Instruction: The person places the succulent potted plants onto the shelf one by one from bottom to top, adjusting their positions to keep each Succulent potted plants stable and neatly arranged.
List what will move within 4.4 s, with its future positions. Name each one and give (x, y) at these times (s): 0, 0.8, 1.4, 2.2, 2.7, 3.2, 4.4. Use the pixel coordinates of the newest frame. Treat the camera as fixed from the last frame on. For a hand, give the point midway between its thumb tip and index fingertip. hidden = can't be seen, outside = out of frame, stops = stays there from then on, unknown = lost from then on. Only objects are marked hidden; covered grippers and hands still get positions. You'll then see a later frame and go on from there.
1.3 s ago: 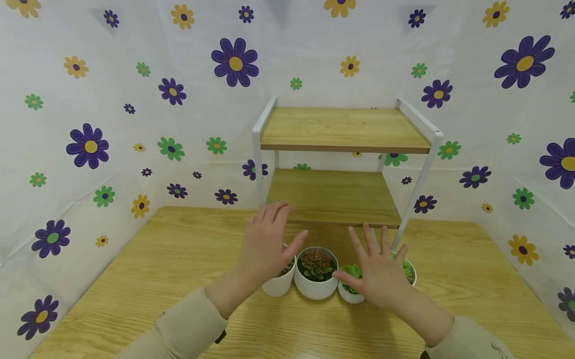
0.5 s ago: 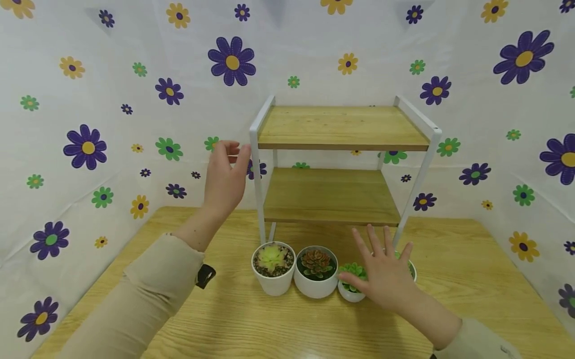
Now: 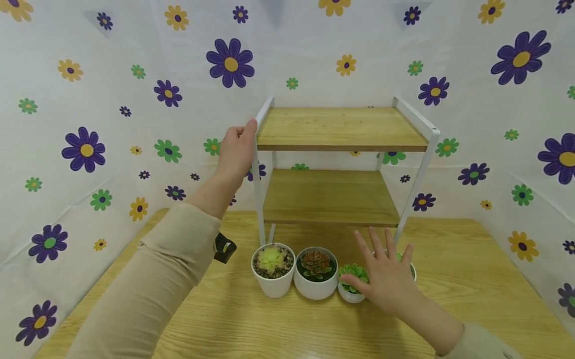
green succulent in tapered white pot: (409, 273) (409, 273) (378, 275) (381, 273) (375, 254) (349, 222) (312, 199)
right hand: (336, 248) (372, 243) (381, 261) (382, 266) (379, 247) (358, 215) (313, 189)

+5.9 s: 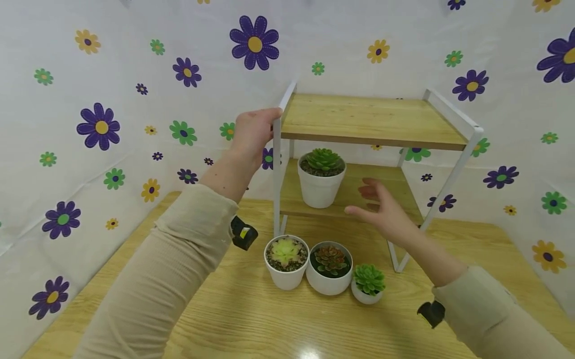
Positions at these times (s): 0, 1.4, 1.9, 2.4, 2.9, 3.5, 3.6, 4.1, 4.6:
small green succulent in round white pot: (367, 284) (367, 283) (367, 282) (374, 278) (383, 271) (395, 258) (395, 255) (398, 241) (392, 216)
right hand: (342, 192) (354, 279) (353, 282) (360, 276) (368, 268) (378, 257) (379, 254) (381, 238) (376, 216)

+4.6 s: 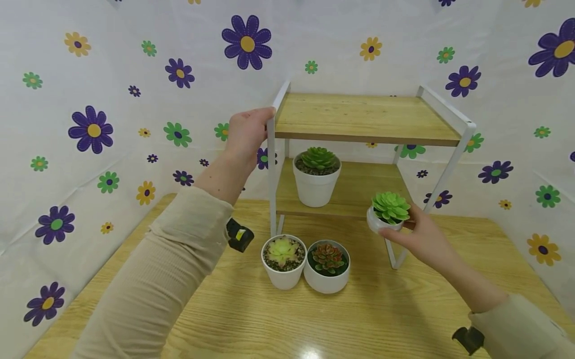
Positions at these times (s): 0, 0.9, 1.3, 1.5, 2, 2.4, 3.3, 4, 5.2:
small green succulent in round white pot: (387, 213) (378, 201) (377, 196) (376, 193) (375, 189) stops
right hand: (372, 214) (365, 207) (363, 201) (363, 197) (361, 193) (362, 191) (367, 226) (335, 255) (321, 256)

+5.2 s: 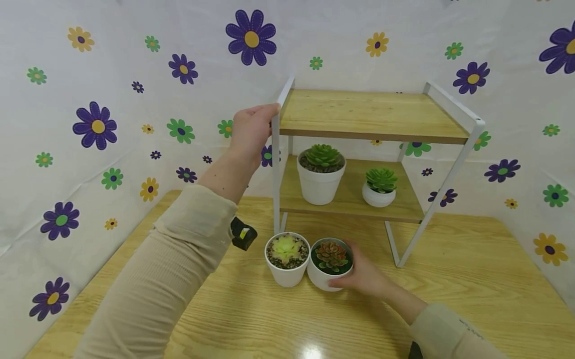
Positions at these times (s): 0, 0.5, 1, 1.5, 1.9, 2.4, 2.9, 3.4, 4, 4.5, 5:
reddish succulent in wide white pot: (331, 263) (339, 262) (354, 264) (359, 266) (364, 264) (374, 246) (383, 227) (389, 202) (387, 140) (368, 107) (355, 102)
right hand: (324, 254) (332, 253) (346, 255) (350, 257) (355, 255) (365, 238) (375, 219) (383, 194) (378, 136) (359, 103) (350, 98)

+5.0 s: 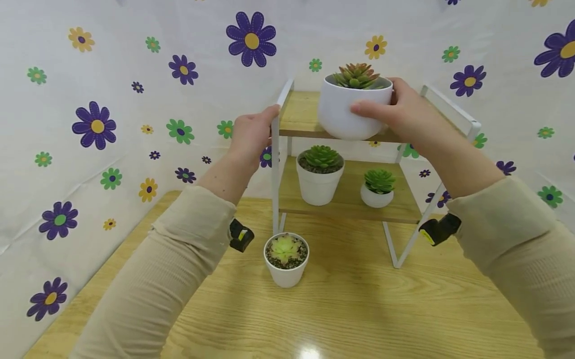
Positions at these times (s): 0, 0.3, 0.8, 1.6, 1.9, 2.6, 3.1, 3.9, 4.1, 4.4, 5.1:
reddish succulent in wide white pot: (354, 104) (351, 102) (339, 96) (333, 92) stops
pale yellow-green succulent in tapered white pot: (287, 259) (287, 259) (287, 259) (287, 259) (287, 259) (287, 259) (287, 259) (286, 258) (286, 258) (288, 259) (306, 260)
right hand: (349, 100) (345, 99) (334, 95) (331, 90) (345, 85) (321, 228) (299, 252) (282, 249) (281, 249) (281, 250) (300, 250)

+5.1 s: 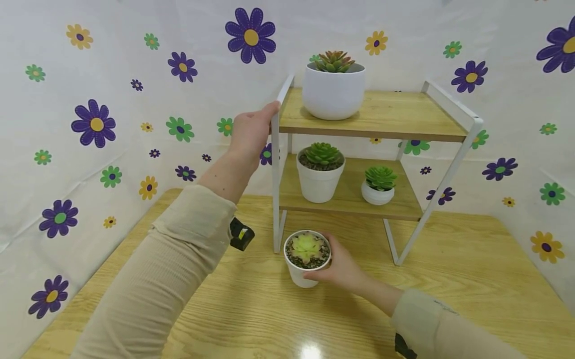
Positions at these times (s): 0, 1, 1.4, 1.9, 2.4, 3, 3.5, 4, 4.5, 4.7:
pale yellow-green succulent in tapered white pot: (306, 258) (345, 257) (352, 258) (367, 250) (378, 246) (388, 239) (406, 226) (426, 209) (453, 171) (477, 135)
right hand: (301, 248) (337, 248) (343, 248) (356, 240) (367, 235) (377, 228) (395, 216) (413, 198) (443, 158) (460, 125)

